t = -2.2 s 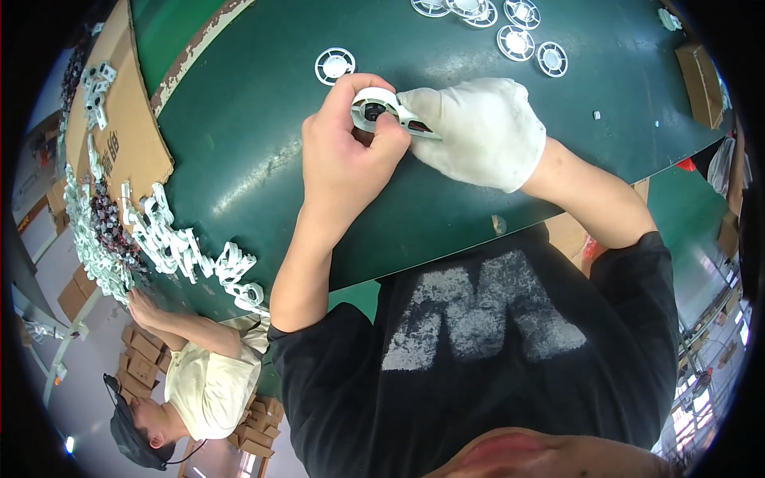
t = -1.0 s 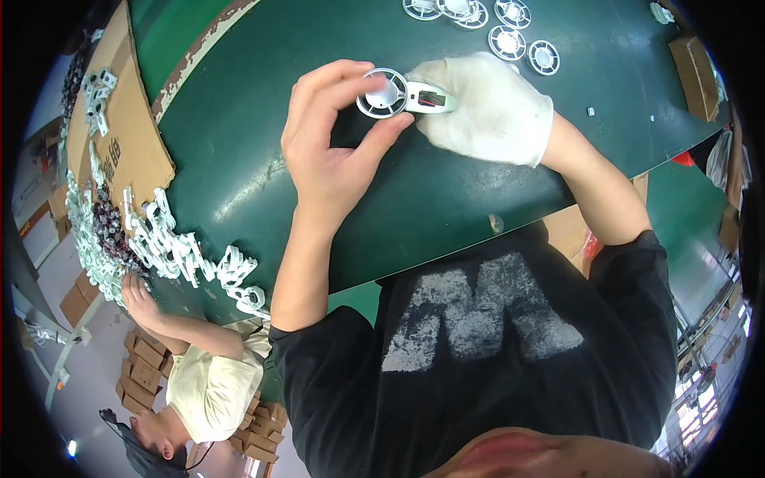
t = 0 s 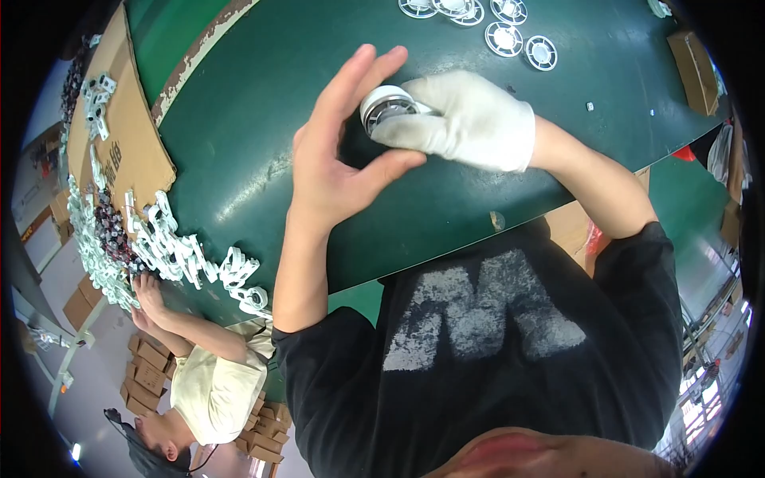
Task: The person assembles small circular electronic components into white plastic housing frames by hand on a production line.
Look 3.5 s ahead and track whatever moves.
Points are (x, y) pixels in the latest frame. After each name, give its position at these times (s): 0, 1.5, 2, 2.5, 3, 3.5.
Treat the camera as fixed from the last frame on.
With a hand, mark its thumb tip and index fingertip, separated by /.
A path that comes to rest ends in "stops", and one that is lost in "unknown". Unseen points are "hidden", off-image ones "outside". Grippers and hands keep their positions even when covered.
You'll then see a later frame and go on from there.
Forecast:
bunch of white plastic fan housings: (189, 255) (184, 249) (194, 222) (206, 194) (222, 197) (239, 180)
left hand: (426, 148)/(388, 55) (215, 264)/(189, 264) (216, 210)/(191, 214) (168, 223)/(159, 223) (213, 225)/(199, 224) (181, 189)/(185, 180)
right hand: (379, 132)/(377, 132) (404, 112)/(390, 103) (406, 105)/(395, 100) (406, 108)/(396, 101) (403, 113)/(391, 105) (401, 113)/(391, 106)

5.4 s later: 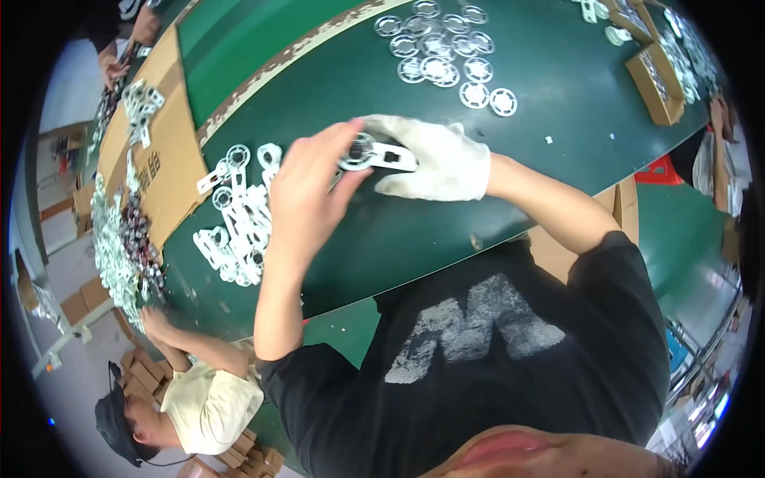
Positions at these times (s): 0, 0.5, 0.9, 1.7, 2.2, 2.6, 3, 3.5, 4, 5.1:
white plastic fan housing: (378, 154) (498, 24) (437, 59) (422, 142) (420, 150) (420, 152) (401, 156) (392, 155) (243, 31) (243, 31)
round silver grille cover: (436, 68) (452, 68) (409, 138) (394, 146) (398, 150) (398, 150) (395, 165) (383, 161) hidden hidden
white plastic fan housing: (313, 192) (313, 192) (313, 192) (313, 192) (313, 192) (313, 192) (313, 192) (313, 192) (313, 192) (463, 31)
round silver grille cover: (412, 69) (412, 69) (412, 69) (412, 69) (412, 69) (412, 69) (412, 69) (412, 69) (412, 69) (406, 95)
left hand: (338, 162)/(331, 116) (443, 84)/(431, 69) (404, 153)/(412, 118) (402, 164)/(392, 124) (411, 168)/(394, 139) (411, 167)/(395, 145) (408, 190)/(392, 132) (388, 161)/(389, 135) (263, 56)/(269, 57) (412, 107)/(401, 90)
right hand: (387, 176)/(370, 118) (485, 43)/(479, 10) (419, 81)/(422, 56) (434, 148)/(415, 119) (425, 158)/(413, 139) (419, 167)/(427, 153) (384, 182)/(388, 182) (384, 181)/(389, 157) (387, 159)/(381, 140) (435, 44)/(438, 33)

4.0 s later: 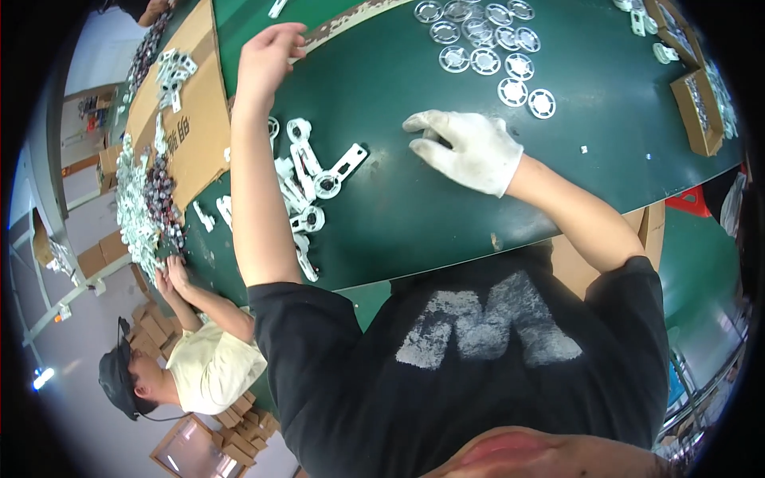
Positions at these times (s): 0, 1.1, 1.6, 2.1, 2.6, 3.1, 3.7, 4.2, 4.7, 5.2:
white plastic fan housing: (339, 172) (510, 27) (450, 107) (446, 124) (441, 138) (435, 138) (426, 132) (440, 145) (272, 20) (272, 20)
round silver grille cover: (454, 59) (447, 83) (393, 131) (404, 131) (426, 137) (421, 141) (426, 150) (424, 165) hidden hidden
white plastic fan housing: (302, 145) (302, 145) (302, 145) (302, 145) (302, 145) (302, 145) (302, 145) (302, 145) (302, 145) (320, 135)
left hand: (299, 32)/(305, 33) (449, 96)/(439, 78) (393, 131)/(387, 110) (422, 149)/(404, 114) (443, 158)/(425, 115) (429, 162)/(425, 116) (427, 168)/(413, 100) (434, 171)/(438, 135) (249, 39)/(261, 35) (333, 115)/(312, 111)
right hand: (420, 146)/(415, 126) (478, 35)/(481, 24) (466, 118)/(458, 96) (470, 134)/(456, 112) (458, 147)/(451, 126) (432, 165)/(447, 153) (421, 160)/(429, 147) (418, 168)/(430, 146) (422, 138)/(420, 123) (416, 152)/(414, 130)

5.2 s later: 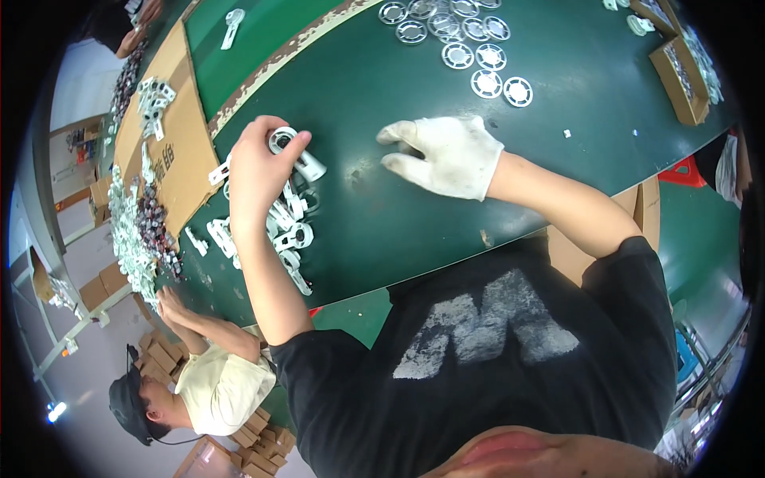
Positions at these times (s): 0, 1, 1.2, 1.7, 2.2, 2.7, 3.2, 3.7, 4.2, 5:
white plastic fan housing: (295, 153) (433, 56) (427, 73) (405, 138) (399, 149) (395, 153) (351, 117) outside stops
round silver grille cover: hidden (376, 98) (370, 126) (389, 140) (385, 150) (390, 164) (325, 111) outside stops
white plastic fan housing: hidden (295, 187) (295, 187) (295, 187) (295, 187) (295, 187) (295, 187) (329, 167) (376, 143) (466, 29)
round silver grille cover: (458, 56) (458, 56) (458, 56) (458, 56) (458, 56) (458, 56) (458, 56) (458, 56) (458, 56) (389, 86)
left hand: (306, 131)/(286, 129) (390, 109)/(375, 99) (374, 139)/(367, 103) (413, 155)/(381, 116) (416, 165)/(389, 124) (417, 166)/(410, 134) (330, 88)/(337, 97) (316, 164)/(288, 153) (364, 140)/(368, 127) (446, 104)/(438, 80)
right hand: (393, 159)/(389, 137) (438, 65)/(441, 42) (438, 83)/(436, 58) (427, 134)/(419, 115) (418, 155)/(416, 133) (392, 178)/(404, 170) (398, 157)/(393, 121) (399, 157)/(396, 134) (384, 144)/(387, 180) (446, 52)/(436, 60)

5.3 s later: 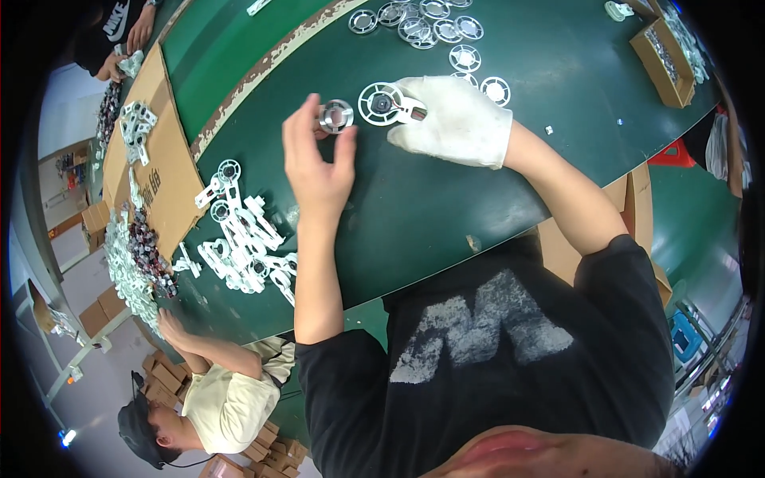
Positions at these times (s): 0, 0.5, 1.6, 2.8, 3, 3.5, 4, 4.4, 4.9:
white plastic fan housing: (396, 106) (399, 156) (376, 166) (197, 102) (202, 103) (202, 103) (203, 97) (223, 42) (223, 42)
round silver grille cover: (336, 116) (374, 158) (372, 179) (192, 111) hidden hidden hidden hidden hidden
white plastic fan housing: (232, 183) (232, 183) (232, 183) (232, 183) (232, 183) (283, 143) (351, 137) (357, 139) (378, 142)
round silver grille cover: (363, 22) (363, 22) (363, 22) (363, 22) (363, 22) (363, 22) (363, 22) (366, 20) (328, 101)
left hand: (348, 127)/(320, 97) (393, 177)/(377, 136) (391, 179)/(381, 144) (188, 113)/(204, 112) (218, 140)/(214, 137) (279, 107)/(263, 115) (209, 102)/(204, 108) (350, 41)/(344, 16) (330, 122)/(308, 87)
right hand: (392, 134)/(387, 114) (408, 169)/(405, 158) (384, 182)/(391, 161) (375, 148)/(377, 159) (378, 146)/(379, 159) (365, 165)/(356, 94) (369, 155)/(359, 135) (372, 157)/(364, 141) (409, 152)/(402, 143)

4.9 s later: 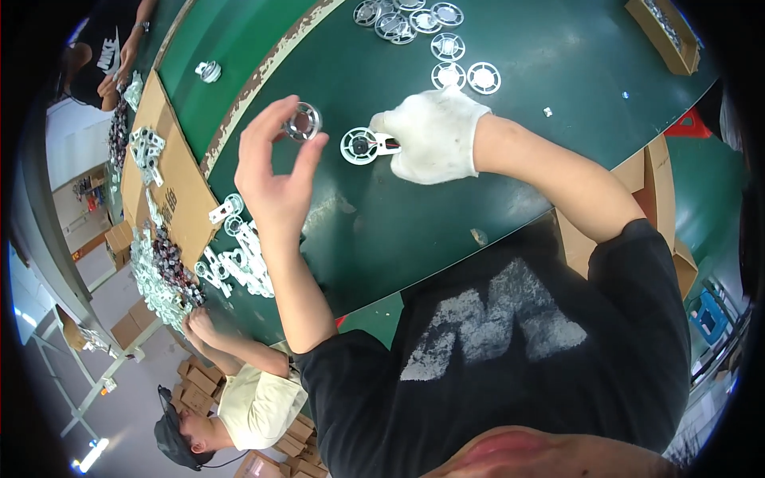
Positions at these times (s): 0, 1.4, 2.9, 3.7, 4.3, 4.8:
white plastic fan housing: (373, 145) (379, 162) (340, 164) (238, 73) (193, 36) (193, 36)
round silver grille cover: (301, 122) (358, 166) (346, 171) hidden hidden hidden
white plastic fan housing: (225, 209) (225, 209) (225, 209) (245, 178) (270, 145) outside
round silver grille cover: (448, 76) (448, 76) (448, 76) (448, 76) (448, 76) (432, 79)
left hand: (321, 133)/(292, 103) (400, 175)/(371, 142) (373, 157)/(364, 128) (229, 174)/(212, 182) (238, 149)/(244, 130) (448, 116)/(437, 88)
right hand: (404, 151)/(398, 143) (414, 162)/(411, 149) (373, 170)/(374, 135) (376, 147)/(370, 132) (364, 152)/(327, 116) (398, 21)/outside

